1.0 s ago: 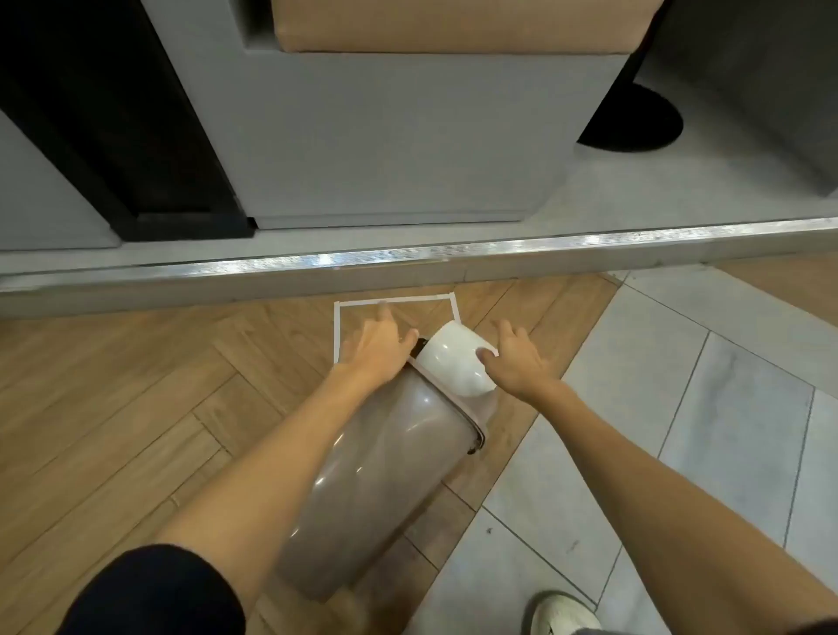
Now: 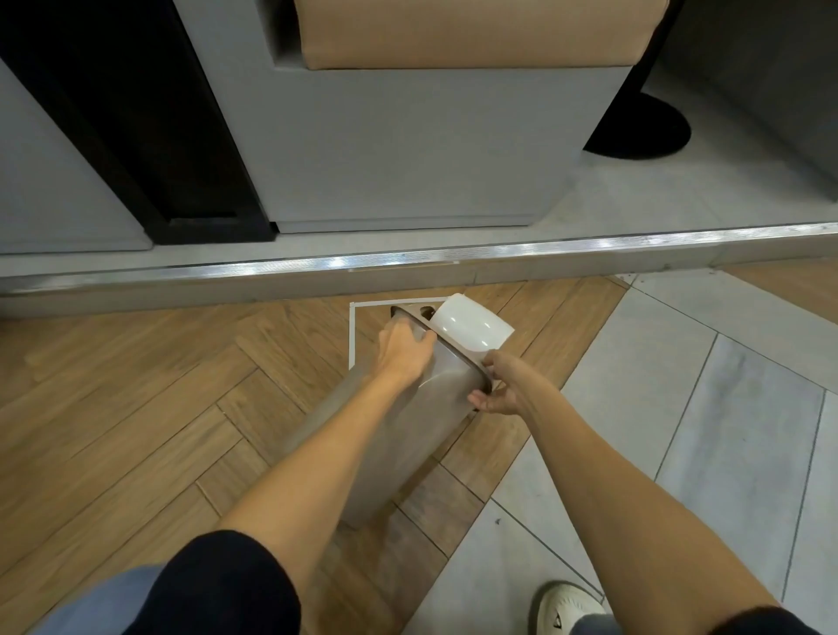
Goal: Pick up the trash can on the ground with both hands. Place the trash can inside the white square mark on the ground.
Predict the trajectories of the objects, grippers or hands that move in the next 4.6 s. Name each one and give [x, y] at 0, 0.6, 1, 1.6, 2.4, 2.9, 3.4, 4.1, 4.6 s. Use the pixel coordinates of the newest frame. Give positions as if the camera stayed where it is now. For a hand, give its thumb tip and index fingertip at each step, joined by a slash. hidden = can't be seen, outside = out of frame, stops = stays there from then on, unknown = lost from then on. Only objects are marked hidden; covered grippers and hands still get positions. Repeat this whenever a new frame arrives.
beige trash can with white swing lid: [403, 410] [402, 409] [413, 321] [431, 337] [428, 330] [417, 305] [409, 281] [405, 273] [406, 256]
left hand: [428, 332]/[419, 339] [430, 351]/[373, 330] [412, 361]/[351, 323] [412, 389]/[373, 351] [386, 360]/[377, 342] [378, 331]/[373, 307] [372, 299]/[369, 284] [367, 289]/[363, 273] [369, 289]/[356, 273]
right hand: [477, 367]/[478, 375] [471, 371]/[480, 363] [476, 342]/[485, 286] [511, 373]/[509, 314] [511, 296]/[490, 315] [494, 262]/[466, 271] [479, 234]/[455, 242] [473, 221]/[461, 222] [476, 221]/[458, 236]

